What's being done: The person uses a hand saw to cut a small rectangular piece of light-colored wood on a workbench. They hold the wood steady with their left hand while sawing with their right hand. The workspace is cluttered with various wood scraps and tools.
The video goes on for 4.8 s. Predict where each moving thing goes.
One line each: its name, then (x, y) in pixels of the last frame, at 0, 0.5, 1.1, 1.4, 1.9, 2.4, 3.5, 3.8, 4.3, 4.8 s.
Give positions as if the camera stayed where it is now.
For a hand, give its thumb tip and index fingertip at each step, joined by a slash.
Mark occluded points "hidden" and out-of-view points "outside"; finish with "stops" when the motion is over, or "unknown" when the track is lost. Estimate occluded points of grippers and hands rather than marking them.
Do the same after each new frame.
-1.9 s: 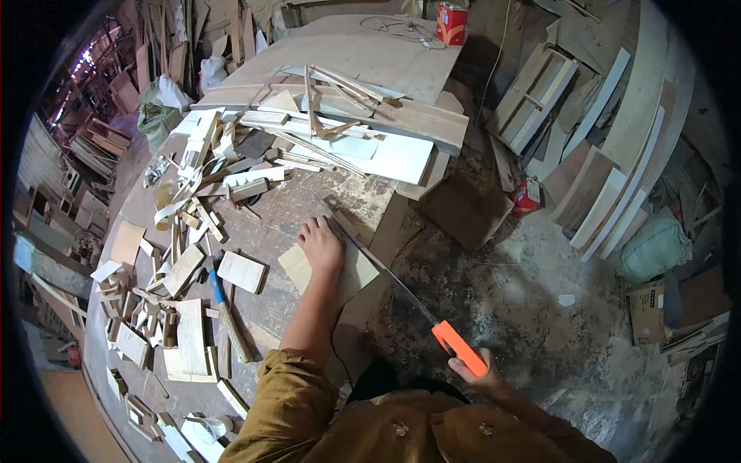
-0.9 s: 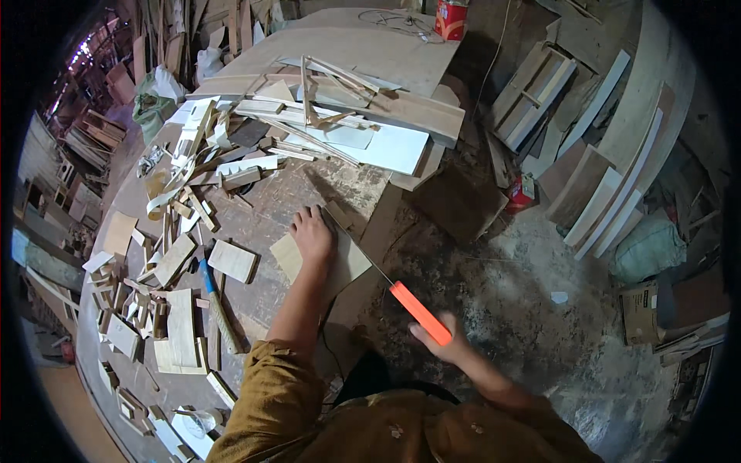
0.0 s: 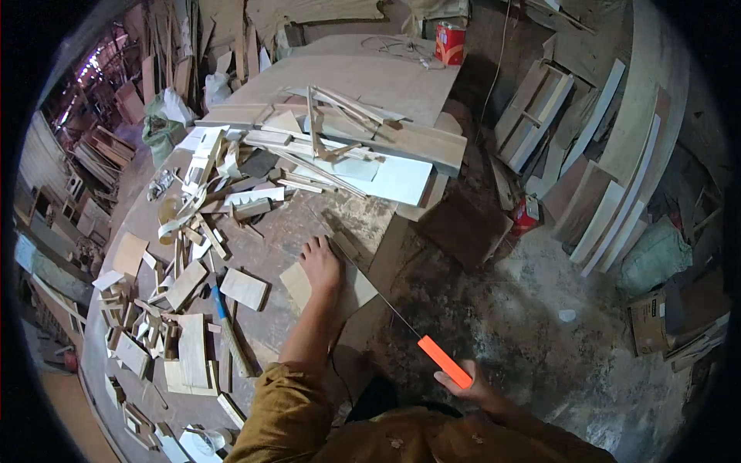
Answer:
hand saw with orange handle: (404, 321) (416, 323) (415, 324) (400, 307) (386, 292) (399, 306) (421, 322) (399, 303) (405, 300) (419, 336)
right hand: (435, 370)/(443, 371) (444, 378)/(453, 381) (445, 373)/(451, 375) (435, 358)/(446, 362) (417, 344)/(430, 347) (429, 361)/(442, 365) (462, 377)/(470, 381) (435, 357)/(447, 359) (442, 349)/(454, 353) (463, 393)/(467, 388)

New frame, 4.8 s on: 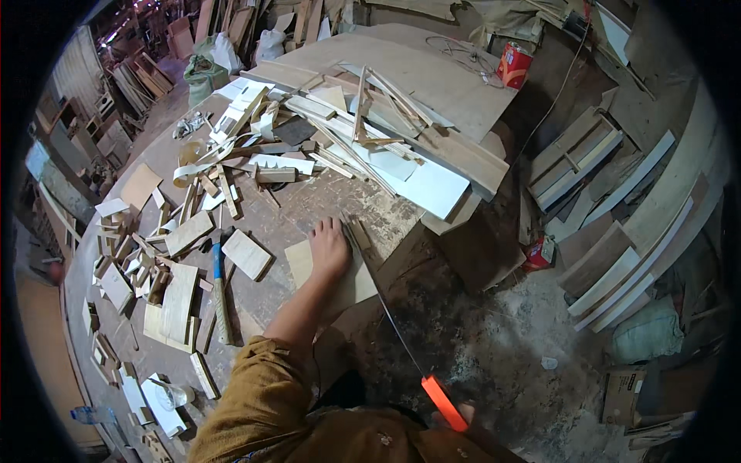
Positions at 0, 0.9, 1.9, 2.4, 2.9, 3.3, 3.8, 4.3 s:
hand saw with orange handle: (406, 347) (398, 311) (413, 327) (405, 325) (428, 325) (405, 344) (396, 323) (391, 318)
right hand: (432, 415)/(438, 411) (417, 371)/(429, 380) (445, 401)/(449, 399) (428, 389)/(433, 391) (459, 394)/(462, 398) (428, 414)/(431, 412) (408, 382)/(418, 388) (403, 370)/(411, 375)

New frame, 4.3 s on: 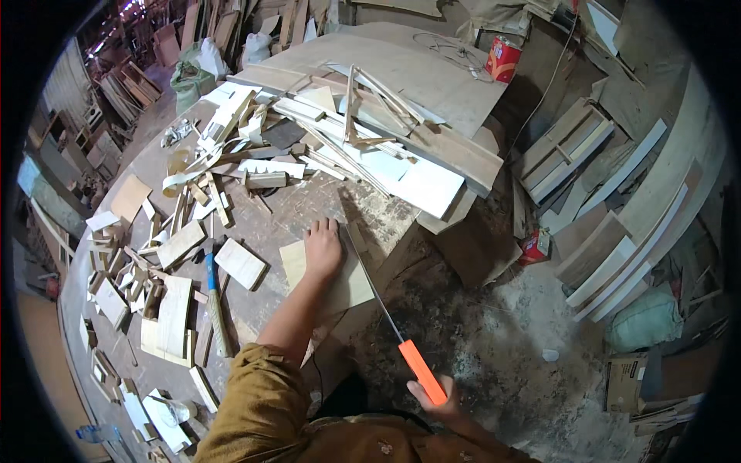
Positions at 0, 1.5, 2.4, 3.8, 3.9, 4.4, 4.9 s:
hand saw with orange handle: (391, 322) (414, 346) (383, 289) (406, 335) (412, 324) (397, 304) (399, 305)
light rectangular plywood piece: (326, 272) (341, 290) (337, 285) (329, 275) stops
left hand: (332, 233)/(333, 225) (347, 247)/(345, 239) (344, 245)/(343, 238) (333, 235)/(330, 227) stops
right hand: (407, 373)/(415, 378) (435, 413)/(442, 418) (395, 346)/(405, 352) (435, 400)/(445, 406) (433, 386)/(442, 392) (417, 363)/(425, 365) (420, 361)/(428, 363)

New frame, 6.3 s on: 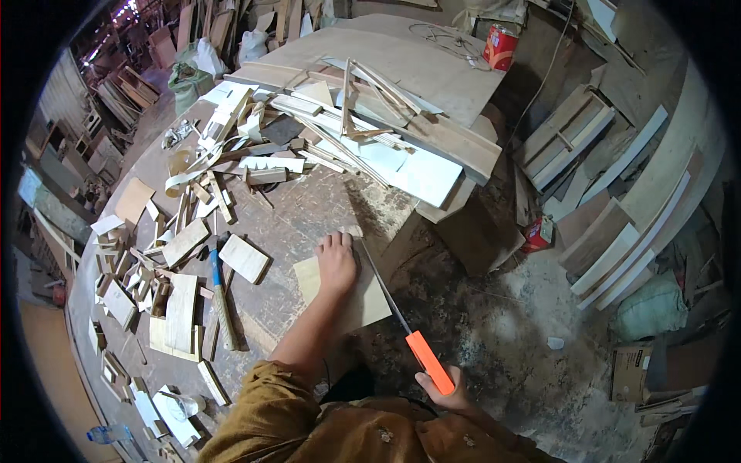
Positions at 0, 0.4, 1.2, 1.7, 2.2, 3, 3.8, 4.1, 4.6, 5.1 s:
hand saw with orange handle: (401, 317) (387, 288) (395, 311) (396, 312) (397, 314) (401, 312) (403, 316) (381, 277) (381, 284) (389, 284)
light rectangular plywood piece: (342, 291) (344, 292) (347, 291) (335, 267) (332, 267) (332, 263) stops
left hand: (348, 248)/(347, 240) (351, 249)/(351, 240) (355, 249)/(356, 240) (351, 253)/(341, 231) (369, 288)/(350, 248) (351, 279)/(352, 250) stops
right hand: (416, 374)/(426, 378) (395, 337)/(404, 343) (401, 369)/(409, 376) (404, 373)/(415, 369) (411, 366)/(417, 362) (419, 372)/(427, 372) (419, 375)/(427, 373) (392, 328)/(402, 331) (398, 335)/(409, 338) (408, 336)/(418, 340)

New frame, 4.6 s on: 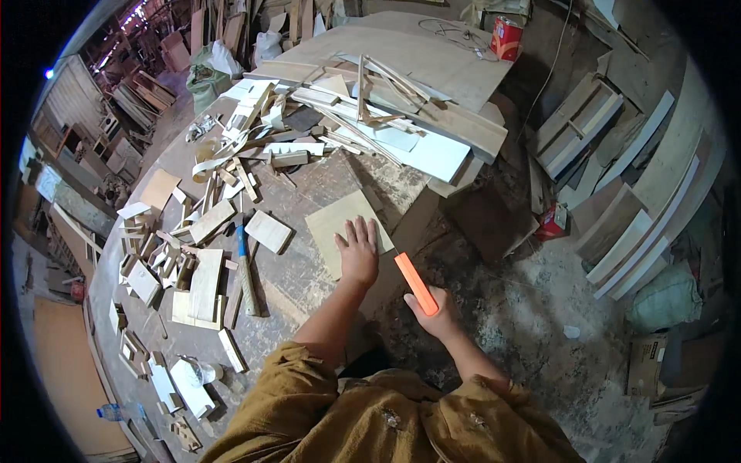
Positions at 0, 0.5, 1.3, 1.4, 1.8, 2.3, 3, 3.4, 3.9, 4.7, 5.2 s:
hand saw with orange handle: (396, 251) (404, 252) (424, 297) (431, 306) (413, 275) (408, 261) (408, 262) (418, 292) (417, 298) (398, 237) (402, 248)
right hand: (412, 300)/(423, 304) (422, 302)/(432, 307) (444, 357)/(454, 361) (447, 365)/(454, 369) (429, 331)/(437, 337) (421, 316)/(431, 322) (413, 311)/(424, 321) (424, 345)/(431, 349) (425, 355)/(432, 357) (403, 285)/(413, 295) (406, 298)/(416, 304)

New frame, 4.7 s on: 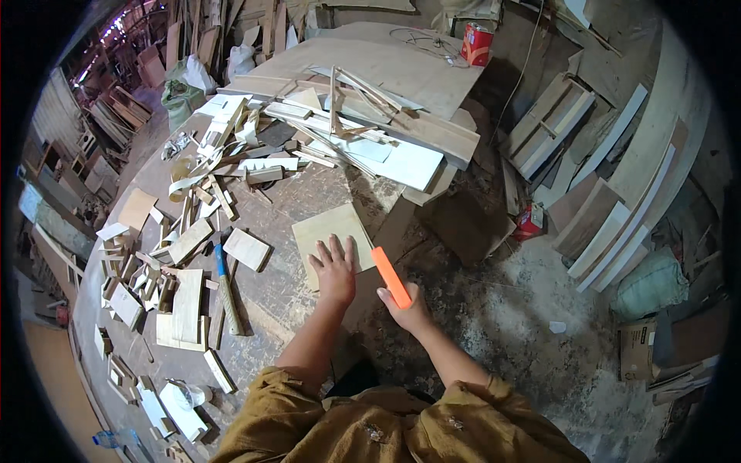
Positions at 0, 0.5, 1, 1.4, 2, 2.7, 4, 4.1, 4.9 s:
hand saw with orange handle: (374, 248) (380, 258) (394, 298) (404, 291) (393, 289) (397, 277) (393, 259) (392, 265) (406, 284)
right hand: (383, 295)/(394, 304) (388, 308)/(398, 313) (410, 359)/(421, 366) (422, 353)/(431, 348) (407, 348)/(412, 348) (417, 327)/(421, 321) (413, 312)/(420, 318) (412, 322)/(422, 329) (427, 337)/(435, 342)

